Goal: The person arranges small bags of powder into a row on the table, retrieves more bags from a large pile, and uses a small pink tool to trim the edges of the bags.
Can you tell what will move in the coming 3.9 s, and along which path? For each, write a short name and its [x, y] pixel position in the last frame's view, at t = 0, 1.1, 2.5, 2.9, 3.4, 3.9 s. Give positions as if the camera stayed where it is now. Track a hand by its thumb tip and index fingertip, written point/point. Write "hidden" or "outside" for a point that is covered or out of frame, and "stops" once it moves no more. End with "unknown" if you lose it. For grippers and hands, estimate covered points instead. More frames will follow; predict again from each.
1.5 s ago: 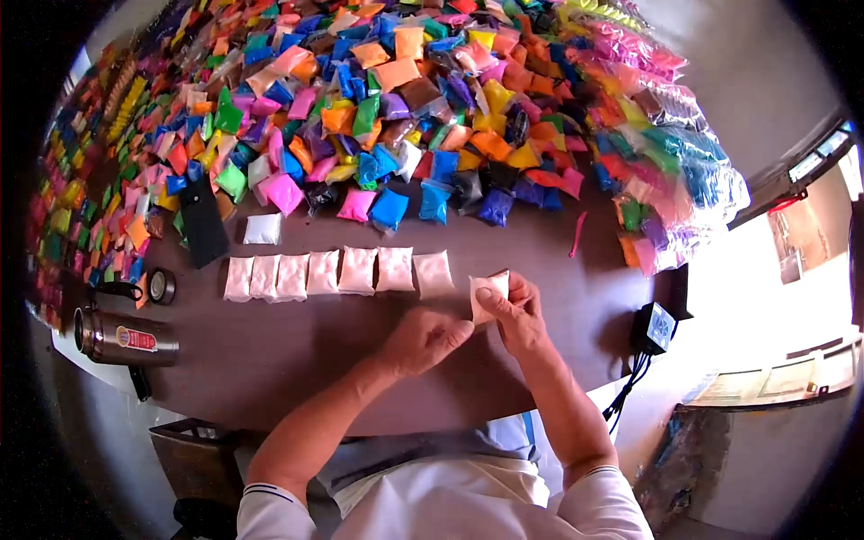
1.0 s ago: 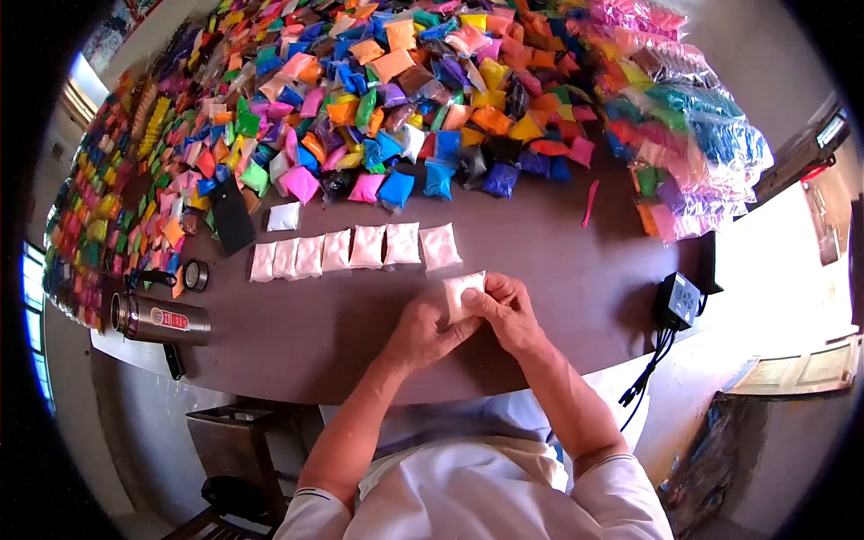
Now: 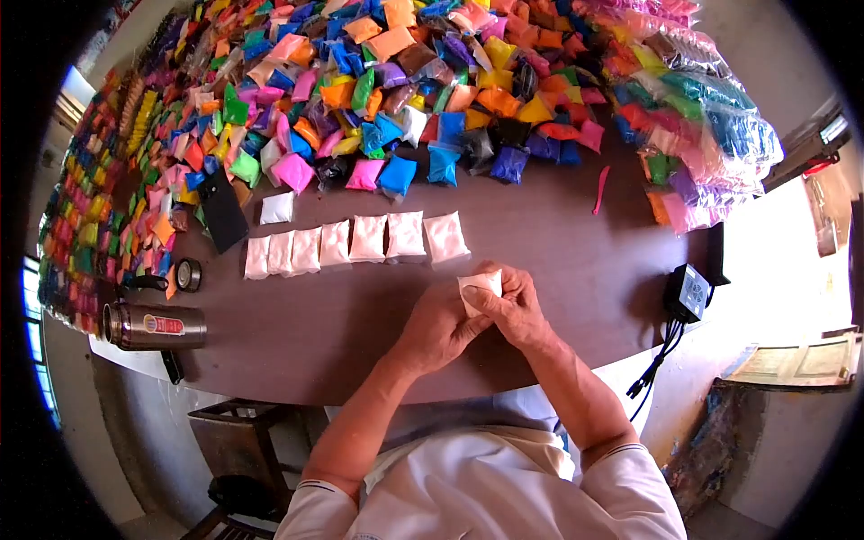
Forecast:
pale pink powder bag: [479, 292] [488, 272] [480, 282] stops
left hand: [501, 315]/[493, 296] [487, 319]/[478, 308] [475, 301]/[477, 299] stops
right hand: [470, 291]/[466, 288] [497, 269]/[490, 258] [480, 278]/[469, 278] [487, 271]/[474, 277] [492, 265]/[470, 280] [476, 274]/[466, 283]

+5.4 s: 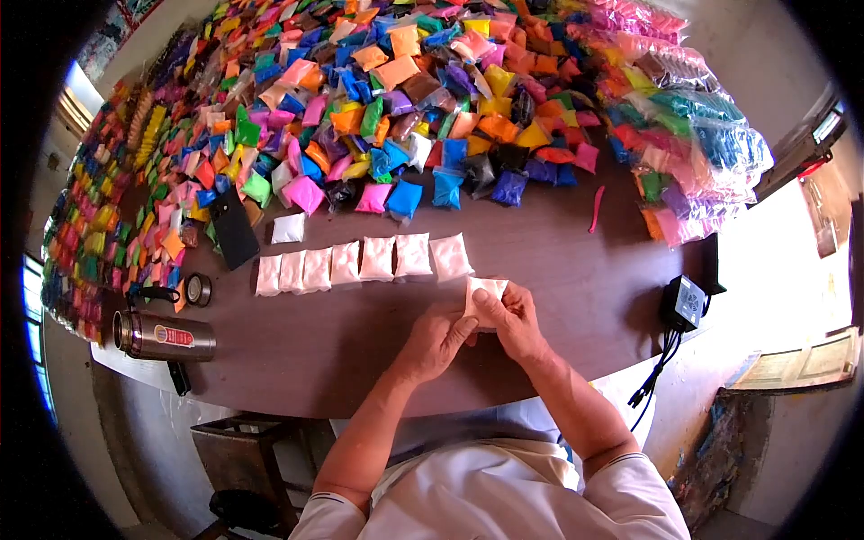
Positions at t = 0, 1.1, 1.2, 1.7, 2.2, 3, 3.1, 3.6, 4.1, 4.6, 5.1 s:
pale pink powder bag: [485, 300] [478, 295] [477, 299] [520, 258] [493, 247] [478, 250] stops
left hand: [479, 319]/[479, 320] [472, 315]/[477, 318] [476, 318]/[481, 321] [473, 322]/[465, 337] [475, 322]/[465, 337] [480, 332]/[465, 338] [478, 332]/[466, 334] [493, 338]/[472, 344] [500, 334]/[481, 335] [512, 329]/[504, 328] [491, 321]/[484, 329]
right hand: [484, 287]/[469, 298] [483, 289]/[474, 286] [479, 292]/[470, 290] [514, 256]/[523, 252] [486, 247]/[505, 224] [455, 277]/[460, 247] [452, 271]/[462, 247] [477, 238]/[479, 233] [473, 238]/[475, 237] [256, 161]/[253, 159] [242, 157]/[252, 152]

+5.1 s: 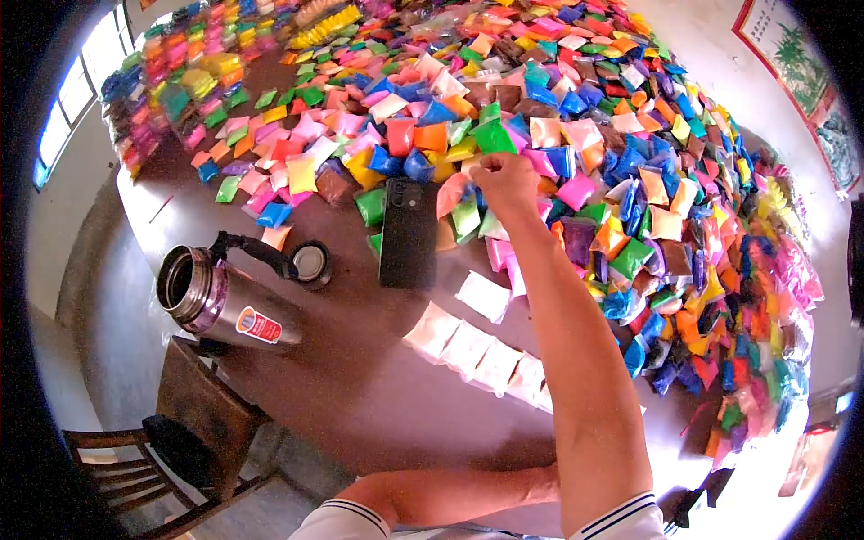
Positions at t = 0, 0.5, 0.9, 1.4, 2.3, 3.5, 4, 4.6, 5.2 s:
pale pink powder bag: [474, 169] [622, 323] [644, 460] [633, 478] stops
left hand: [617, 490]/[602, 489] [613, 482]/[589, 479] [631, 476]/[622, 471] [620, 486]/[609, 479] [619, 483]/[611, 473] [623, 492]/[611, 486] [628, 481]/[616, 480] [615, 487]/[602, 479] [620, 490]/[618, 480]
right hand: [474, 168]/[485, 169] [632, 334]/[625, 328] [639, 472]/[645, 451] [642, 469]/[626, 470] [641, 474]/[627, 471] [634, 475]/[628, 470] [638, 476]/[624, 469] [638, 477]/[619, 478] [639, 471]/[612, 477]

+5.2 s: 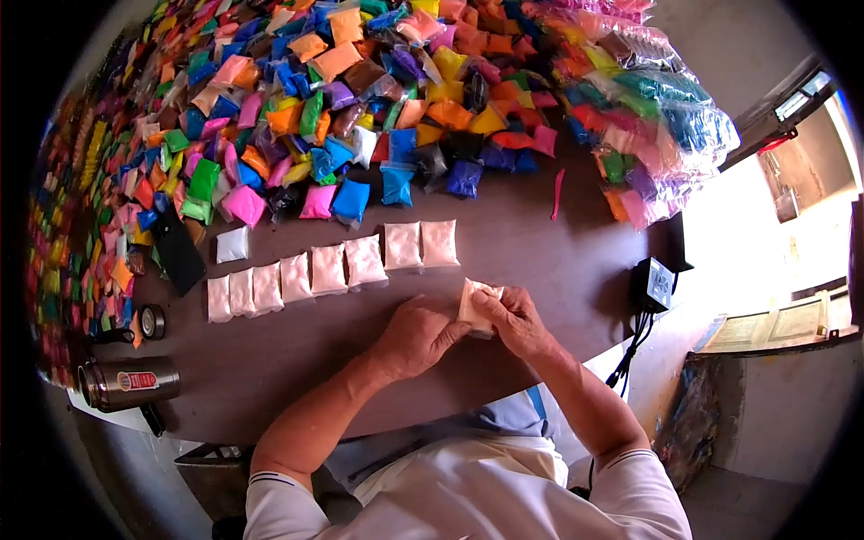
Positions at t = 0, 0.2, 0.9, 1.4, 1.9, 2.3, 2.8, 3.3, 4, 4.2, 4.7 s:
pale pink powder bag: [479, 305] [474, 297] [478, 302] [479, 302] [475, 301] [487, 260] [468, 238] [462, 240] [469, 229] stops
left hand: [471, 326]/[470, 315] [467, 321]/[466, 316] [467, 325]/[461, 320] [469, 326]/[468, 312] [472, 324]/[467, 316] [467, 326]/[449, 330] [466, 328]/[446, 332] [465, 331]/[448, 333] [465, 337]/[454, 331] [467, 336]/[465, 323] [458, 334]/[466, 319]
right hand: [482, 291]/[467, 315] [481, 297]/[465, 314] [481, 289]/[465, 309] [479, 296]/[462, 309] [475, 305]/[462, 316] [491, 250]/[482, 250] [479, 226]/[493, 207] [470, 220]/[473, 208] [296, 162]/[271, 122] [276, 155]/[251, 126] [242, 137]/[229, 122]

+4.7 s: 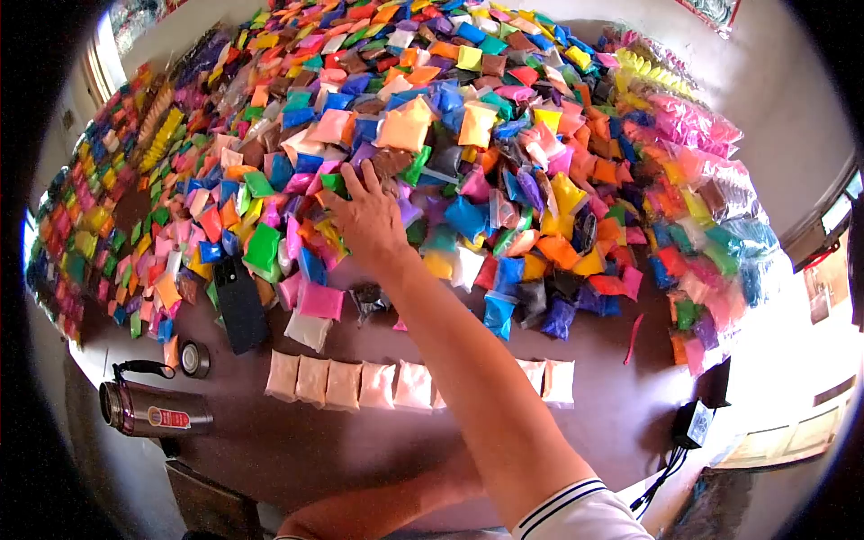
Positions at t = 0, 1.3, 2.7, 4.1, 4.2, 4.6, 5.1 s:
left hand: [528, 467]/[536, 454] [528, 465]/[520, 462] stops
right hand: [342, 218]/[329, 194] [557, 279]/[562, 241] [505, 293]/[508, 256] [482, 244]/[468, 212] [524, 223]/[512, 197] [548, 220]/[548, 183] [475, 267]/[465, 250]

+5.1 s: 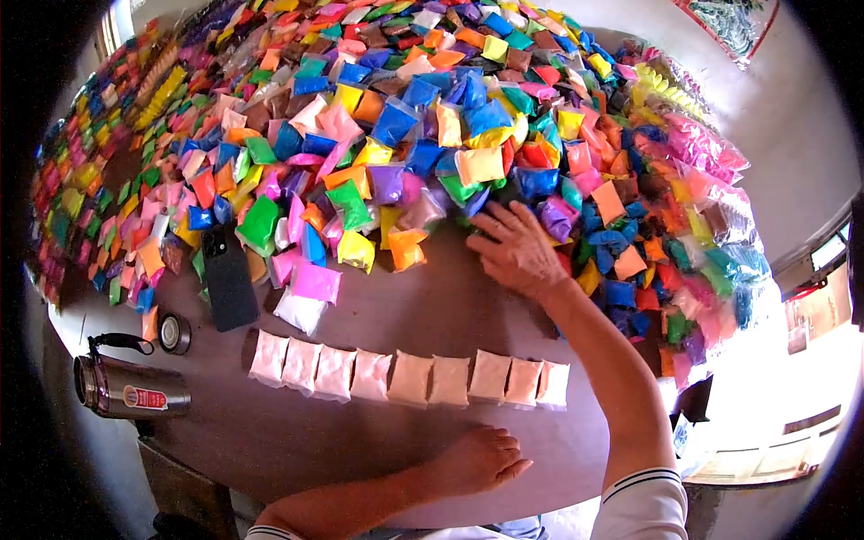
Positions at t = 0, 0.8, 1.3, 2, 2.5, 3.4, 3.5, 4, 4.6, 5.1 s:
pale pink powder bag: hidden hidden hidden [568, 395] [548, 447] [546, 443] [544, 439] [547, 442] [545, 445] [555, 445]
left hand: [526, 467]/[507, 462] [531, 465]/[507, 464] [526, 465]/[506, 464] [536, 464]/[514, 465] [539, 462]/[532, 452] [536, 461]/[532, 452] [532, 458]/[525, 453] [538, 456]/[528, 450] [527, 443]/[506, 464] [527, 454]/[503, 468]
right hand: [483, 260]/[474, 242] [545, 183]/[540, 169] [499, 207]/[504, 198] [571, 408]/[558, 397] [548, 459]/[538, 444] [550, 447]/[537, 449] [556, 441]/[537, 444] [581, 445]/[534, 425] [554, 476]/[540, 420] [558, 447]/[545, 441]

